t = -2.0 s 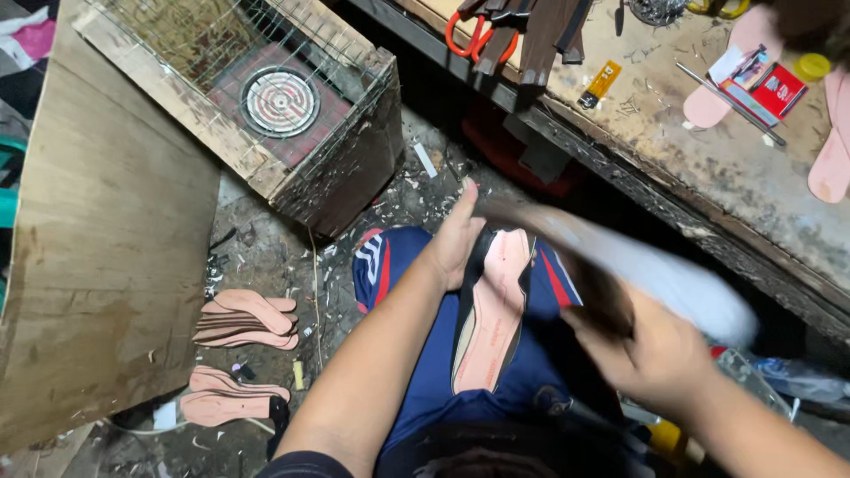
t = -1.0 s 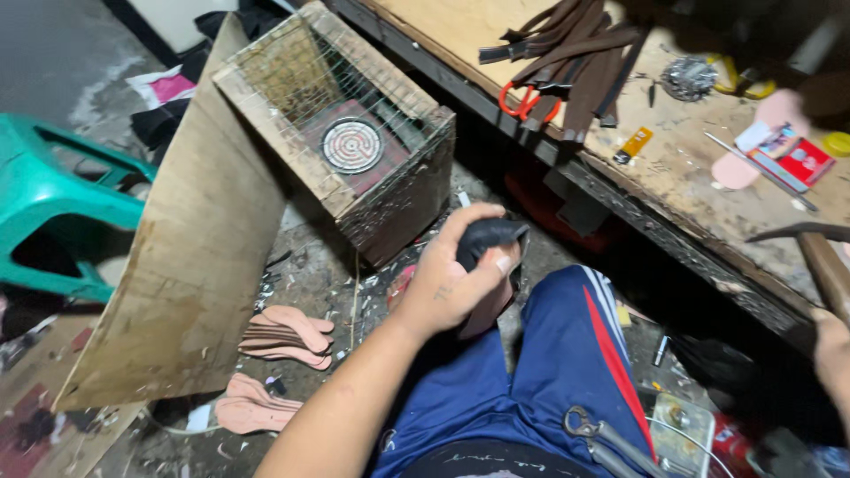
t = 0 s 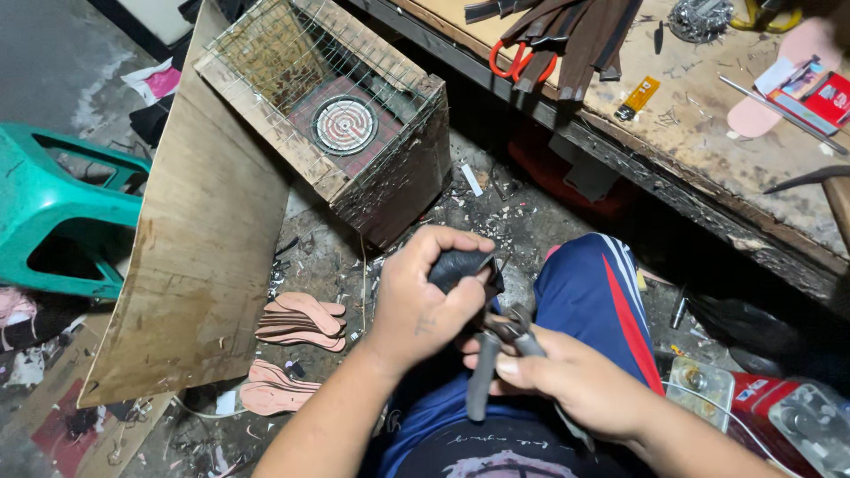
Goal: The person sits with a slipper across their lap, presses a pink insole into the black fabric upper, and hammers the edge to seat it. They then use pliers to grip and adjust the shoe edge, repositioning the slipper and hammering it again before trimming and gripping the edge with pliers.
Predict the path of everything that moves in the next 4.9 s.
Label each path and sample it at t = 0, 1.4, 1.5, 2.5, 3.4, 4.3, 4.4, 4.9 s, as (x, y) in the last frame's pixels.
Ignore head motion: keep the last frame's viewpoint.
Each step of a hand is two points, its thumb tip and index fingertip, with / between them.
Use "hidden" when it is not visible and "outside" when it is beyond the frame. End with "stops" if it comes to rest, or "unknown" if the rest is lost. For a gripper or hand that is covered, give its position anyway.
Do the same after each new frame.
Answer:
black slipper with pink insole: (462, 274) (560, 303) (552, 295) (548, 296) (549, 289) (539, 268) (541, 281) (517, 281)
gray-handled pliers: (507, 356) (600, 317) (588, 311) (580, 330) (562, 334) (543, 301) (546, 324) (523, 335)
left hand: (474, 277)/(467, 246) (568, 318)/(562, 265) (566, 320)/(557, 258) (544, 304)/(554, 274) (538, 292)/(551, 265) (530, 271)/(539, 242) (526, 281)/(543, 251) (498, 283)/(509, 259)
right hand: (513, 363)/(483, 343) (611, 349)/(614, 315) (589, 338)/(601, 312) (561, 356)/(567, 320) (550, 371)/(554, 352) (531, 324)/(554, 314) (534, 352)/(553, 337) (514, 348)/(496, 338)

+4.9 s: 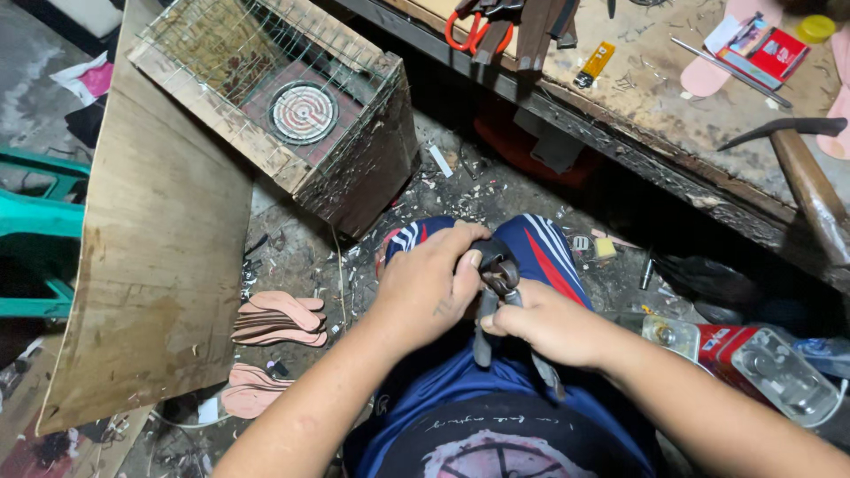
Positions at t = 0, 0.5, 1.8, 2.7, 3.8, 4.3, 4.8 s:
black slipper with pink insole: (491, 254) (493, 243) (478, 256) (467, 252) (461, 256) stops
gray-handled pliers: (502, 305) (500, 274) (467, 289) (457, 280) (490, 337) (489, 342) (455, 301)
left hand: (473, 257)/(482, 233) (480, 247)/(488, 219) (447, 258)/(459, 234) (435, 253)/(439, 231) (433, 258)/(434, 246) (435, 274)/(434, 255) (429, 266)/(427, 241)
right hand: (494, 320)/(476, 313) (484, 289)/(499, 282) (468, 321)/(484, 300) (445, 295)/(459, 285) (465, 325)/(448, 321) (461, 326)/(450, 316) (453, 325)/(466, 300)

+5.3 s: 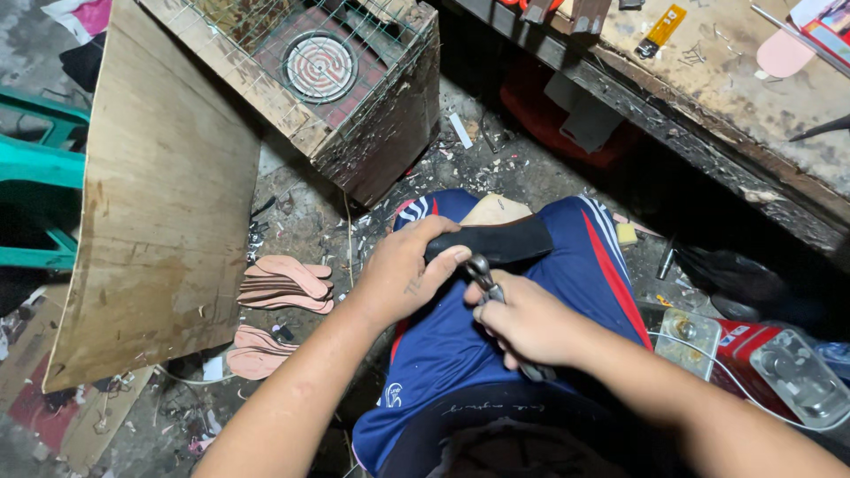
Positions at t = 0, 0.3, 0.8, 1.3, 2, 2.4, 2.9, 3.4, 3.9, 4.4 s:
black slipper with pink insole: (494, 239) (491, 231) (500, 233) (494, 228) (492, 231) (476, 263) (547, 264) (545, 256) (543, 260) (537, 259)
wooden-handled hammer: (829, 127) (829, 127) (829, 127) (829, 127) (829, 127) (829, 127) outside (817, 206) (661, 177) (781, 165)
gray-handled pliers: (494, 295) (474, 259) (487, 293) (474, 255) (478, 276) (573, 372) (590, 356) stops
left hand: (465, 254)/(455, 233) (466, 238)/(449, 224) (458, 233)/(450, 209) (464, 231)/(443, 216) (470, 232)/(431, 223) (469, 266)/(445, 234) (582, 179)/(589, 184) (567, 148)/(586, 183) (569, 146)/(587, 184) (557, 143)/(577, 182)
right hand: (483, 311)/(476, 305) (480, 286)/(488, 270) (477, 296)/(459, 278) (470, 270)/(470, 260) (475, 296)/(488, 282) (580, 391)/(570, 337) (840, 213)/outside (671, 280)/(677, 271) (625, 240)/(647, 241) (659, 233)/(666, 232)

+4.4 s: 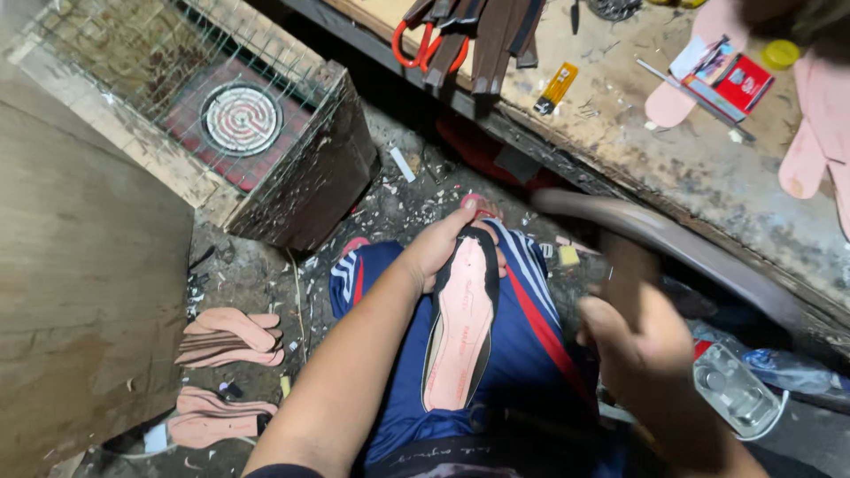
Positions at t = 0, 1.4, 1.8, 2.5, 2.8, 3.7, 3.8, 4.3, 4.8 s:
black slipper with pink insole: (461, 320) (368, 317) (400, 296) (414, 292) (354, 328) (384, 335) (362, 329) (218, 344) (152, 364)
wooden-handled hammer: (635, 266) (503, 300) (499, 303) (504, 297) (480, 284) (597, 261) (651, 214) (730, 205) (727, 206)
left hand: (470, 202)/(492, 239) (379, 328)/(374, 278) (355, 298)/(341, 262) (355, 314)/(352, 285) (317, 331)/(305, 291) (403, 348)/(391, 298) (375, 327)/(359, 280) (213, 353)/(212, 306) (129, 376)/(161, 321)
right hand: (563, 298)/(574, 291) (507, 338)/(512, 271) (500, 356)/(501, 300) (436, 340)/(445, 313) (459, 342)/(473, 306) (597, 337)/(605, 285) (658, 287)/(680, 234) (716, 260)/(737, 234) (545, 293)/(546, 276)

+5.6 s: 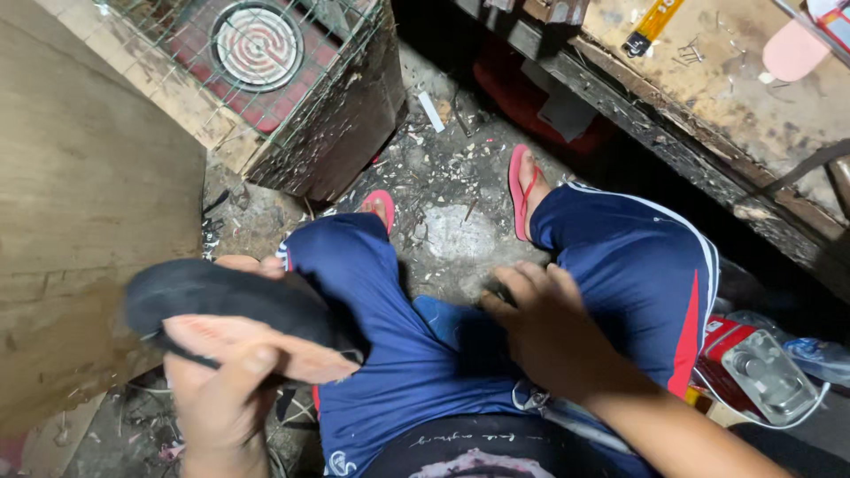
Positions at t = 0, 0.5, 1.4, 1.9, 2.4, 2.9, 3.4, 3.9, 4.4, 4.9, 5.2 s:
black slipper with pink insole: (246, 323) (303, 301) (452, 300) (467, 328) (464, 313) (534, 287) (493, 316) (466, 290) (392, 254) (417, 233) (404, 231)
gray-handled pliers: (564, 414) (564, 415) (562, 417) (590, 435) (590, 435) (603, 441) (585, 433) stops
thin metal rod tool: (813, 29) (813, 29) (813, 29) (813, 29) (813, 29) (813, 29) (813, 29) (813, 29) (813, 29) (750, 45) (728, 51)
left hand: (269, 339)/(248, 269) (317, 308)/(285, 258) (390, 303)/(372, 268) (431, 325)/(425, 302) (491, 339)/(482, 296) (522, 337)/(554, 225) (501, 383)/(500, 245) (478, 348)/(454, 209) (408, 293)/(352, 154) (428, 264)/(369, 123) (424, 258)/(355, 125)
right hand: (508, 339)/(480, 300) (484, 357)/(486, 334) (587, 444)/(576, 378) (601, 358)/(605, 351) (644, 373)/(643, 376) (629, 457)/(627, 420) (551, 410)/(565, 408) (624, 256)/(650, 204) (811, 55)/(834, 53) (803, 79)/(803, 56) (778, 88)/(784, 60)

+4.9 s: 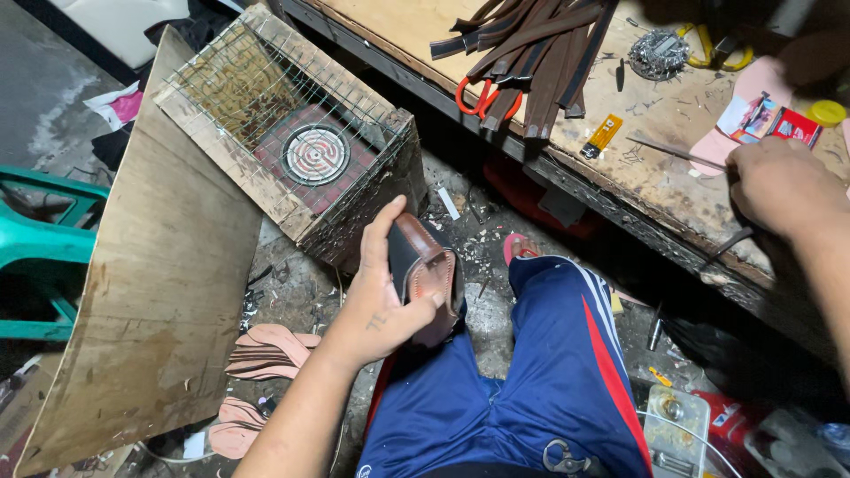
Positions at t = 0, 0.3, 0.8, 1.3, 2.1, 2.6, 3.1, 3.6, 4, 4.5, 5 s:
black slipper with pink insole: (425, 275) (415, 272) (422, 265) (448, 273) (420, 290) (416, 291) (436, 310) (426, 324) (403, 314) (433, 333) (460, 397)
thin metal rod tool: (680, 154) (663, 158) (665, 148) (474, 346) (451, 369) (445, 371) (454, 374) (466, 377) (458, 358) (487, 382) (659, 201)
left hand: (432, 299)/(395, 200) (429, 294)/(386, 200) (437, 296)/(387, 196) (463, 317)/(419, 217) (445, 328)/(379, 233) (443, 328)/(372, 233) (457, 348)/(395, 268) (435, 358)/(399, 275) (415, 343)/(366, 251) (433, 369)/(422, 279) (467, 440)/(457, 323)
right hand: (732, 177)/(730, 162) (714, 183)/(714, 164) (683, 163)/(689, 147) (531, 376)/(511, 357) (489, 390)/(471, 376) (474, 388)/(468, 378) (487, 367)/(473, 378) (498, 380)/(478, 376) (492, 373)/(474, 379) (510, 388)/(484, 402) (660, 225)/(674, 201)

